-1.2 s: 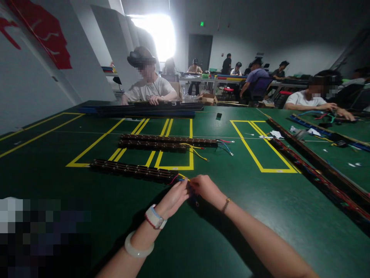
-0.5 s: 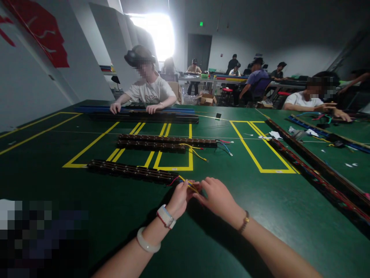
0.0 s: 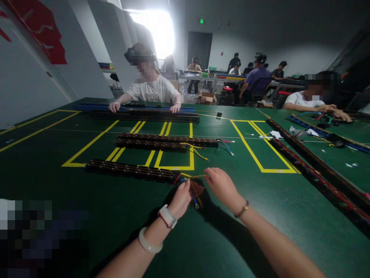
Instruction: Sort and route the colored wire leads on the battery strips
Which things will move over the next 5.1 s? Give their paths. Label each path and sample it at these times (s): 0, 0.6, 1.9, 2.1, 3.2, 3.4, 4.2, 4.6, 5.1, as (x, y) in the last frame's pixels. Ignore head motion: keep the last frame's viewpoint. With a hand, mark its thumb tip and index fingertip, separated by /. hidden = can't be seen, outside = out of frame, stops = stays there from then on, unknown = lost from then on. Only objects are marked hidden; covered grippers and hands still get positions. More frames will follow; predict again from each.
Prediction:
left hand: (191, 180)/(196, 182) (192, 180)/(198, 182) (190, 181)/(195, 179) (194, 183)/(195, 180) (192, 185)/(192, 190) unknown
right hand: (208, 176)/(205, 176) (203, 180)/(209, 180) (159, 175)/(154, 170) (168, 170)/(162, 163) (172, 186)/(167, 184) (170, 189)/(165, 190) (202, 176)/(200, 173) (188, 191)/(192, 177) (195, 185)/(197, 186)

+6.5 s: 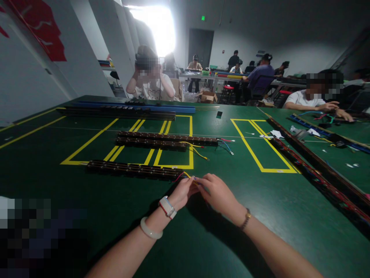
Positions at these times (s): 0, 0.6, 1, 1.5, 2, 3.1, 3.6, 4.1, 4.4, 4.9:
left hand: (195, 178)/(199, 180) (196, 176)/(198, 179) (195, 174)/(198, 179) (194, 175)/(197, 181) (195, 174)/(200, 177) (196, 180)/(197, 176) (199, 178)/(201, 177) (197, 178)/(196, 187) (194, 185)/(188, 197) (183, 184)/(177, 189)
right hand: (200, 187)/(198, 183) (212, 200)/(203, 191) (208, 197)/(200, 193) (212, 169)/(213, 167) (205, 194)/(197, 188) (156, 166)/(158, 167) (167, 168)/(162, 160) (208, 176)/(203, 171) stops

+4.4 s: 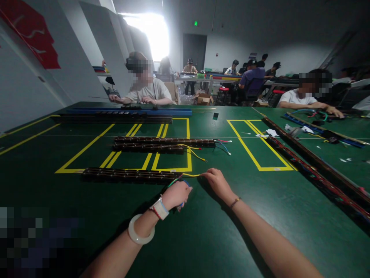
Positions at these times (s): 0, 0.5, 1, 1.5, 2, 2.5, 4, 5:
left hand: (193, 187)/(187, 200) (182, 187)/(176, 193) (196, 189)/(191, 197) (191, 195)/(189, 199) (193, 193)/(196, 192) (196, 186)/(199, 184) (197, 180)/(200, 185) (196, 182)/(202, 184)
right hand: (207, 176)/(201, 175) (206, 177)/(201, 175) (203, 179)/(203, 179) (192, 193)/(200, 182) (195, 192)/(199, 188) (198, 186)/(198, 182) (209, 185)/(211, 187) (202, 203)/(196, 198)

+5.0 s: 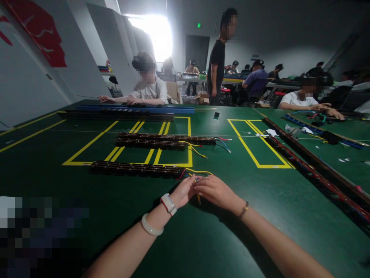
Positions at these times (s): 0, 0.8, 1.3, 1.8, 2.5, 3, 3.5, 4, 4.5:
left hand: (196, 176)/(201, 178) (193, 177)/(195, 179) (196, 180)/(200, 176) (196, 177)/(198, 186) (190, 185)/(182, 193) (194, 187)/(191, 193) (192, 190)/(189, 190) (197, 178)/(200, 182) (198, 178)/(201, 179)
right hand: (201, 195)/(195, 190) (180, 167)/(179, 166) (166, 170)/(164, 164) (204, 173)/(203, 170) (204, 175)/(203, 174) (202, 175)/(204, 179) (196, 189)/(200, 183) (204, 180)/(202, 180) (200, 182)/(199, 184)

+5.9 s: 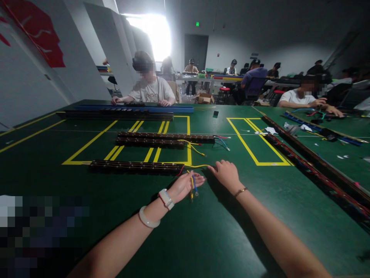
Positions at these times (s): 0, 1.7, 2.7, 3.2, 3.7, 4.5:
left hand: (194, 172)/(199, 175) (195, 175)/(197, 173) (192, 182)/(186, 189) (178, 179)/(172, 184) (194, 179)/(189, 188) (196, 173)/(199, 178)
right hand: (209, 166)/(216, 169) (166, 167)/(163, 160) (203, 172)/(202, 171) (204, 172)/(202, 171) (196, 178)/(200, 175) (201, 182)/(197, 181)

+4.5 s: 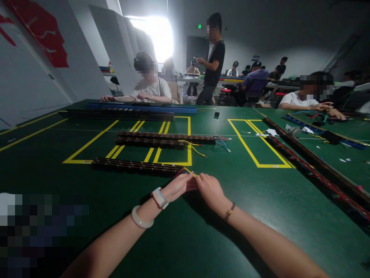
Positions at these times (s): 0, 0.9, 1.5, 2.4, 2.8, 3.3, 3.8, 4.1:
left hand: (196, 174)/(199, 179) (194, 176)/(198, 177) (193, 175)/(195, 180) (194, 176)/(196, 177) (196, 181)/(197, 179) unknown
right hand: (201, 183)/(197, 182) (198, 200)/(193, 201) (211, 165)/(208, 164) (199, 187)/(194, 186) (186, 169)/(184, 168) (166, 167)/(169, 168) (188, 171)/(183, 163) (205, 177)/(201, 172)

